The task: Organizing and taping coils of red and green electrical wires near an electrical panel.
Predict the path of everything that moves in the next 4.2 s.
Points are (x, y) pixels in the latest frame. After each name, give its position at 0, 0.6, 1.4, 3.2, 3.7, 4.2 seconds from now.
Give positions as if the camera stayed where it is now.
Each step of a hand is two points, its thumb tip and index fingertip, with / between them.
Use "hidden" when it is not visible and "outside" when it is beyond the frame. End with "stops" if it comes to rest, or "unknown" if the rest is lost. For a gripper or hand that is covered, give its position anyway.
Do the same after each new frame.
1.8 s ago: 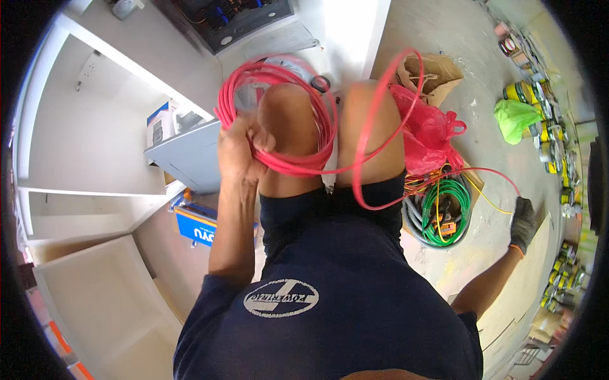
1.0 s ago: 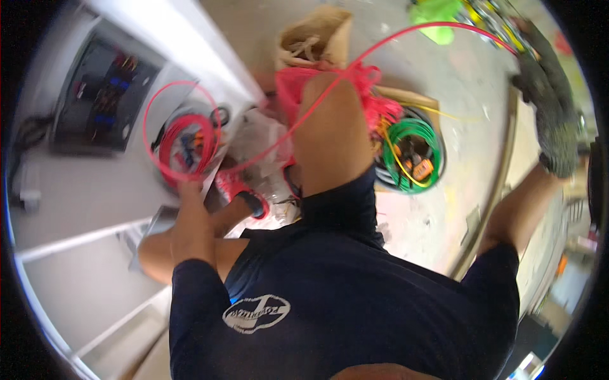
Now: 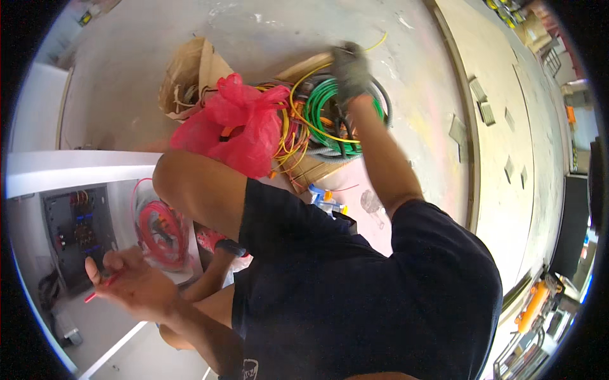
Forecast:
coil of red wire: (162, 233) (132, 276) (143, 264) (140, 293) (149, 264) (163, 234)
yellow wire: (306, 78) (340, 54) hidden (184, 196) (179, 299) (219, 298)
left hand: (97, 289)/(91, 257) (97, 314)/(88, 289) (76, 256)/(71, 217) unknown
right hand: (330, 54)/(337, 47) (358, 16)/(353, 16) unknown

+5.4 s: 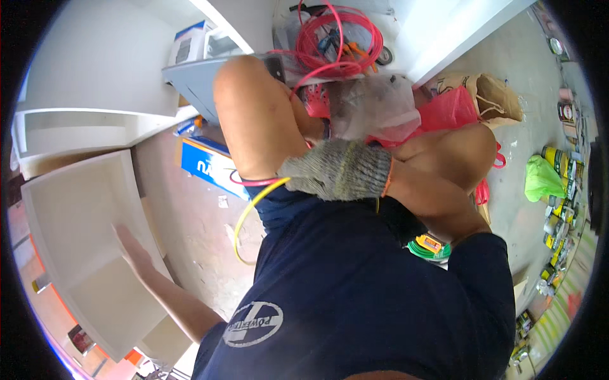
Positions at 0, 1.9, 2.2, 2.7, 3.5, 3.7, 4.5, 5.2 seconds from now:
yellow wire: (245, 214) (291, 160) (261, 86) (210, 160) (256, 188) (328, 73) (319, 65) (277, 64)
pliers with black and blue handles: hidden (432, 242) (450, 175) (336, 147) (339, 137) (342, 135) (350, 144) (341, 118)
left hand: (135, 229)/(140, 226) (295, 158)/(283, 179) (242, 81)/(235, 118) (255, 54)/(241, 91) (303, 74)/(286, 91) (323, 82)/(312, 95) (308, 73)/(298, 75) (265, 82)/(248, 87)
right hand: (297, 184)/(289, 167) (440, 245)/(435, 236) (424, 213)/(428, 192) (354, 242)/(319, 182) (345, 236)/(319, 169) (346, 226)/(311, 177) (341, 217)/(332, 197) (344, 161)/(345, 162)

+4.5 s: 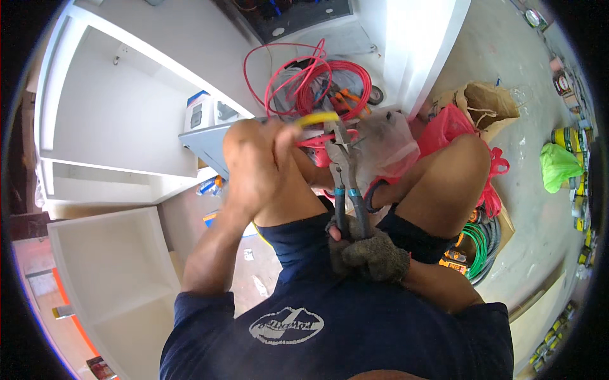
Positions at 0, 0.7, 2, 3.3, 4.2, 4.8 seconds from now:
coil of red wire: (333, 91) (333, 91) (325, 95) (338, 96) (330, 98) (446, 101)
yellow wire: (306, 121) (254, 142) (203, 248) stops
pliers with black and blue handles: (346, 185) (348, 160) (407, 260) hidden hidden (399, 257)
left hand: (295, 131)/(289, 132) (263, 143)/(253, 147) (293, 43)/(282, 31) (320, 40)/(316, 35) (292, 17)/(283, 20) (241, 19)/(249, 37)
right hand: (342, 251)/(335, 234) (351, 201)/(354, 202) (430, 275)/(435, 255) (328, 125)/(333, 120) (338, 97)/(332, 96) (474, 108)/(477, 115)

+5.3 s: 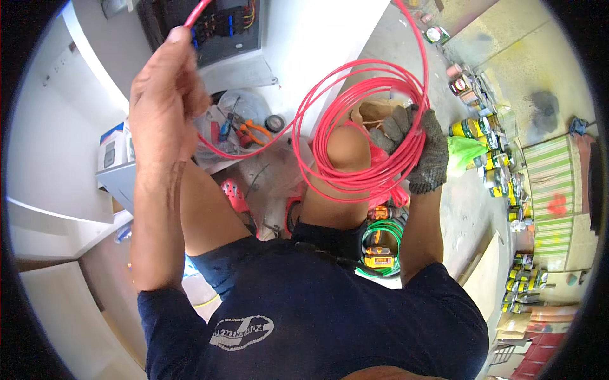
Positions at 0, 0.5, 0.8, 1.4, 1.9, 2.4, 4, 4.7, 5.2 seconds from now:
coil of red wire: (366, 133) (393, 130) (353, 124) (244, 185) (221, 213) (227, 215) (243, 262) (218, 199) (208, 213)
left hand: (174, 30)/(184, 70) (113, 98)/(124, 117) (190, 120)/(202, 129) (170, 233)/(215, 198) (182, 237)/(178, 245) (187, 231)/(180, 219) (180, 169)/(166, 191) (182, 115)/(173, 94) (127, 180)/(166, 176)
right hand: (429, 117)/(414, 112) (434, 119)/(421, 114) (369, 151)/(369, 134) (244, 269)/(235, 245) (285, 201)/(287, 175) (276, 154)/(266, 144) (410, 93)/(398, 78) (298, 170)/(306, 124) (287, 223)/(265, 173)

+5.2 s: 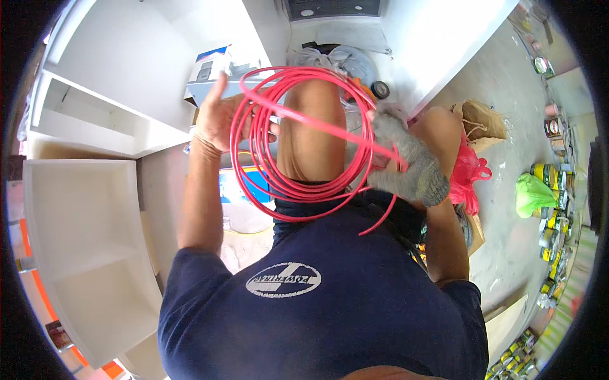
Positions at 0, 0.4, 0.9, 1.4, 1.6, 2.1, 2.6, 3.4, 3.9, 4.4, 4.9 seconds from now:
coil of red wire: (309, 138) (310, 142) (323, 134) (528, 91) (554, 109) (570, 127) hidden hidden (495, 121) (513, 140) (515, 158)
left hand: (237, 81)/(277, 92) (264, 106)/(273, 98) (215, 111)/(231, 88) outside (451, 19)/outside (423, 76)/(389, 32) unknown
right hand: (378, 178)/(376, 123) (369, 84)/(365, 69) (366, 73)/(355, 85) (574, 115)/(567, 93) unknown

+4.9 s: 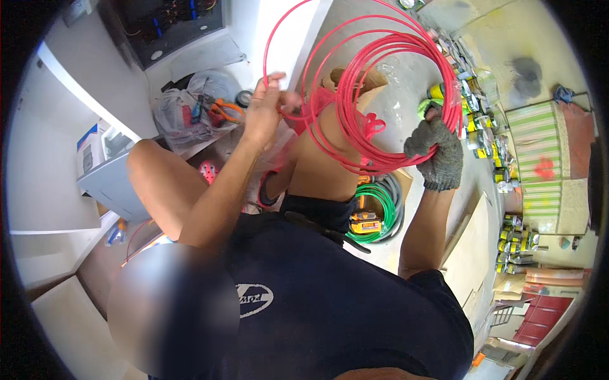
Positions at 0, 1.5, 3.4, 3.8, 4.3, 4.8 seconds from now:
coil of red wire: (395, 103) (357, 153) (342, 153) (346, 145) (320, 148) (332, 137)
left hand: (276, 75)/(282, 74) (280, 181)/(279, 186) (388, 164)/(404, 142) (332, 168)/(363, 106) (351, 161)/(345, 155) (261, 233)/(285, 193)
right hand: (440, 122)/(430, 115) (401, 164)/(395, 164) (370, 172)/(364, 170) (350, 183)/(350, 147) (360, 182)/(361, 147) (365, 161)/(364, 147)

